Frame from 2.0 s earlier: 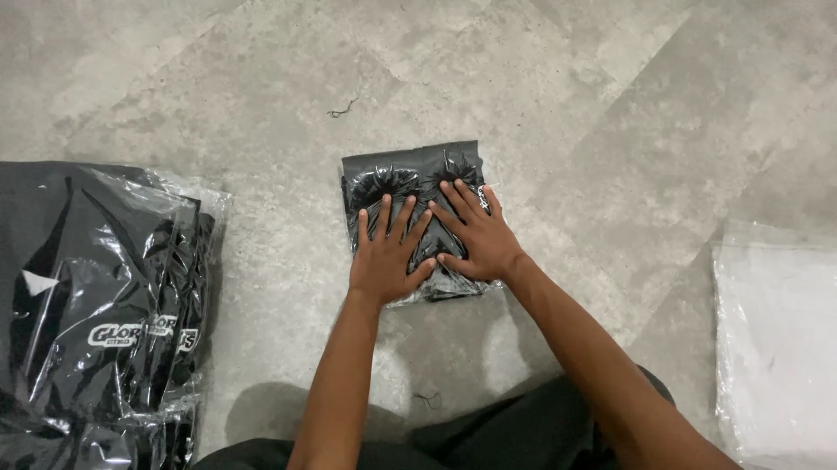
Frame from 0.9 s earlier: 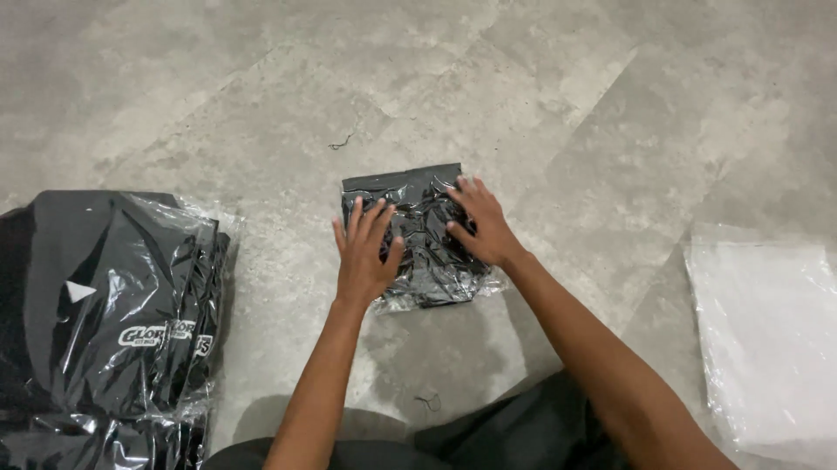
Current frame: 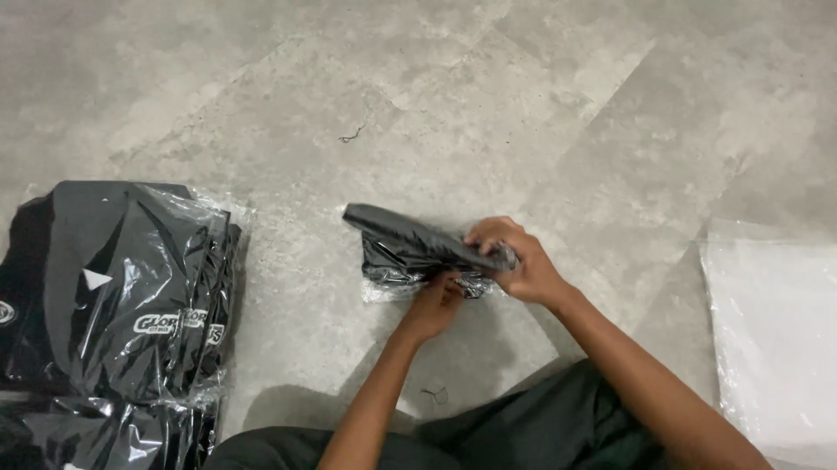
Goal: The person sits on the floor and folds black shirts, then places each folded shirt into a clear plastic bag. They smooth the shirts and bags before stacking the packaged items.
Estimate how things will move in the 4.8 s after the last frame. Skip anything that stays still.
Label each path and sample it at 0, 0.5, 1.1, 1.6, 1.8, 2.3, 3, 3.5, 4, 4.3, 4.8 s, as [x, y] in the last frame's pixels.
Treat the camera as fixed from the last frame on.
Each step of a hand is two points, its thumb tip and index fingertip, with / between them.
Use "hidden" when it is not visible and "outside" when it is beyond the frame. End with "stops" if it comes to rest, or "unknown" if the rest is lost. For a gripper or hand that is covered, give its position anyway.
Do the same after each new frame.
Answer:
black shirt packaged in clear plastic: [426, 252] [449, 284] [454, 275] [455, 272] [454, 273] [453, 271] [455, 273] [422, 292] [115, 369] outside outside
left hand: [459, 294]/[459, 277] [407, 274]/[408, 262] [437, 275]/[421, 232] [454, 278]/[448, 243] [454, 277]/[448, 243] [452, 277]/[446, 243] [403, 287]/[382, 277] [347, 273]/[340, 267] outside outside outside
right hand: [469, 269]/[480, 256] [527, 320]/[520, 320] [475, 281]/[476, 248] [460, 278]/[464, 237] [459, 277]/[463, 237] [458, 277]/[460, 240] [517, 259]/[543, 244] [464, 273]/[467, 274] [166, 345]/[185, 335] outside/[115, 465] outside

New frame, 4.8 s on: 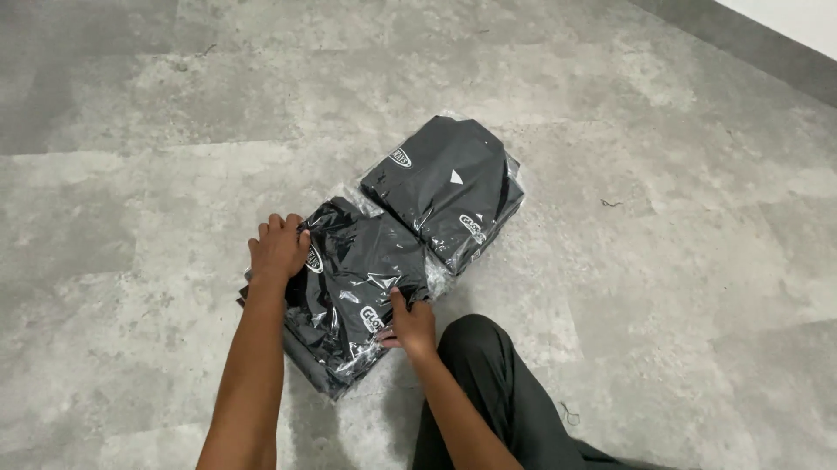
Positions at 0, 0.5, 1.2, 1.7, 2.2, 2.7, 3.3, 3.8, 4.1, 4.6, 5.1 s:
black shirt packaged in clear plastic: [351, 281] [347, 286] [354, 288] [348, 290] [345, 287] [353, 280] [387, 241] [383, 233] [386, 212] stops
left hand: [306, 230]/[298, 226] [360, 245]/[358, 212] [365, 247]/[360, 214] [356, 252]/[344, 210] [283, 272]/[245, 260] [299, 258]/[270, 250] [350, 214]/[317, 214] [350, 213]/[288, 189] [436, 211]/[445, 178] outside outside
right hand: [391, 292]/[390, 312] [352, 308]/[353, 311] [335, 313]/[364, 267] [340, 313]/[369, 271] [362, 324]/[416, 310] [377, 303]/[424, 294] [419, 254]/[462, 250] [453, 248]/[472, 243] [587, 305]/[605, 285] outside outside

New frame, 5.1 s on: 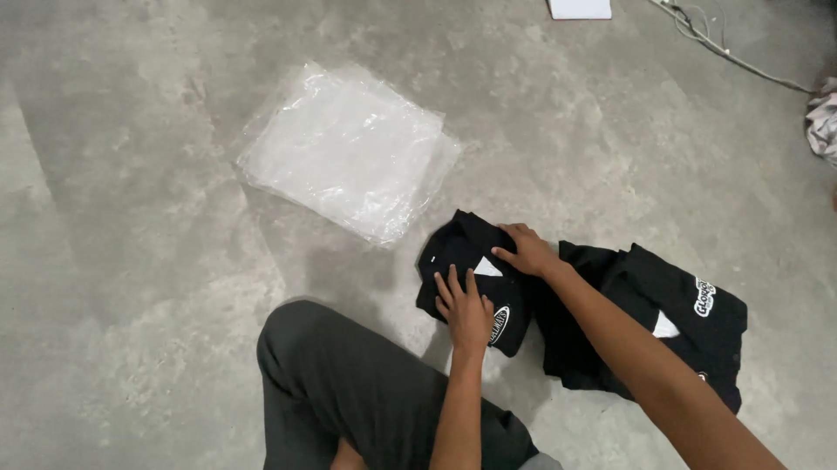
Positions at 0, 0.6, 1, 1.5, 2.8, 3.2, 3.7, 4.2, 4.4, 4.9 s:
folded black collared shirt: [476, 281] [473, 295] [470, 286] [296, 256] [83, 431] [90, 429] stops
clear plastic bag: hidden hidden hidden hidden hidden [337, 147] [345, 149] [329, 154] [293, 183] [222, 254]
left hand: [483, 300]/[471, 272] [442, 305]/[408, 309] [438, 295]/[402, 299] [242, 279]/[178, 272] [66, 418]/[27, 420] [282, 236]/[281, 224] [335, 219]/[322, 195] [307, 204]/[297, 181] [248, 204]/[256, 199] [97, 304]/[160, 274]
right hand: [492, 248]/[499, 226] [476, 272]/[480, 252] [478, 263]/[471, 234] [328, 196]/[319, 169] [170, 316]/[174, 299] [311, 215]/[320, 200] [340, 185]/[339, 185] [320, 209]/[320, 200] [302, 230]/[296, 222] [292, 296]/[276, 296]

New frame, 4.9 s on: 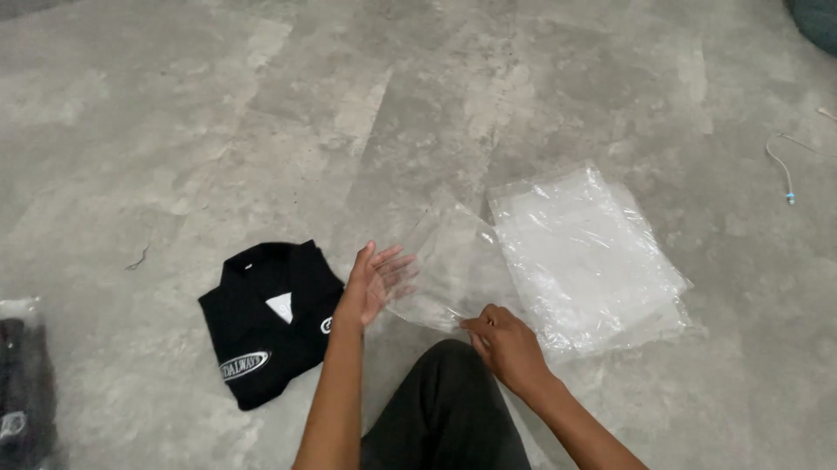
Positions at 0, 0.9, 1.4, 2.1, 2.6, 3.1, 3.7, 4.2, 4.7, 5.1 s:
folded black collared shirt: [275, 321] [275, 321] [275, 321] [295, 300] [313, 300] [347, 272] [365, 285] [372, 288] [369, 296] [361, 294]
clear plastic bag: [458, 268] [274, 308] [138, 341] [125, 377] [144, 362] stops
left hand: [370, 243]/[402, 247] [241, 367]/[236, 348] [201, 432]/[89, 467] [245, 392]/[237, 375] [243, 338]/[237, 323] [302, 269]/[298, 254] [325, 348]/[342, 321] [343, 305]/[306, 307] [343, 322]/[319, 309] [363, 322]/[342, 299]
right hand: [473, 335]/[462, 325] [346, 341]/[337, 342] [234, 322]/[230, 328] [286, 247]/[322, 232] [318, 274]/[327, 251] [367, 244]/[359, 213] [426, 307]/[410, 294] [387, 269]/[424, 259] [378, 294]/[397, 271] [325, 300]/[385, 276]

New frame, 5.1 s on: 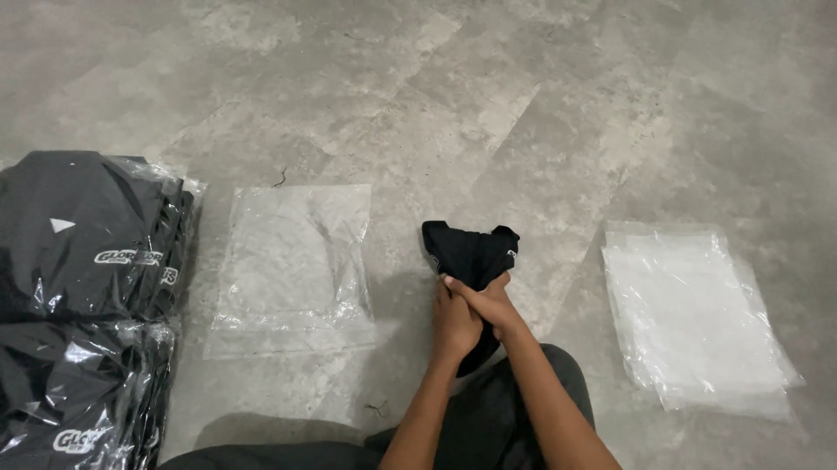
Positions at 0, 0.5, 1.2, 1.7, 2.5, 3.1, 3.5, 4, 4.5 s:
folded black collared shirt: [471, 278] [472, 300] [458, 292] [399, 303] [388, 313] [370, 297] [375, 298] [371, 290] [369, 298]
clear plastic bag: [294, 269] [294, 269] [294, 262] [280, 260] [267, 249] [264, 257] [262, 252] [250, 262] [297, 269]
left hand: [473, 303]/[453, 276] [449, 320]/[459, 320] [316, 318]/[317, 297] [325, 305]/[320, 306] [321, 279]/[318, 284] [338, 282]/[334, 286] [359, 286]/[354, 290] [312, 313]/[282, 310] [372, 322]/[363, 322]
right hand: [445, 272]/[491, 270] [457, 308]/[500, 277] [440, 304]/[481, 262] [401, 338]/[423, 265] [382, 342]/[399, 286] [370, 325]/[377, 263] [387, 329]/[385, 267] [389, 315]/[392, 264] [383, 319]/[391, 281]

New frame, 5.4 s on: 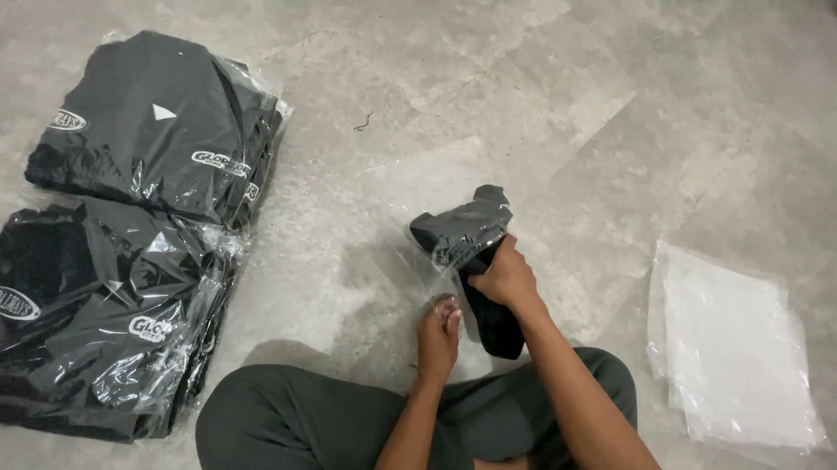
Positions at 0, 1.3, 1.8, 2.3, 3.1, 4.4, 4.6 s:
folded black collared shirt: [473, 258] [395, 195] [400, 197] [400, 199] [386, 190] [395, 203] [395, 203]
clear plastic bag: [438, 222] [391, 207] [401, 210] [404, 211] [391, 209] [400, 220] [403, 225]
left hand: [458, 313]/[455, 305] [439, 301]/[435, 293] [437, 301]/[432, 289] [423, 309]/[419, 301] [406, 232]/[413, 195] [385, 335]/[375, 284] [372, 335]/[368, 300]
right hand: [470, 279]/[503, 246] [390, 214]/[429, 155] [405, 199]/[433, 166] [370, 248]/[398, 186] [403, 241]/[415, 202] [484, 303]/[485, 270] [505, 292]/[499, 269]

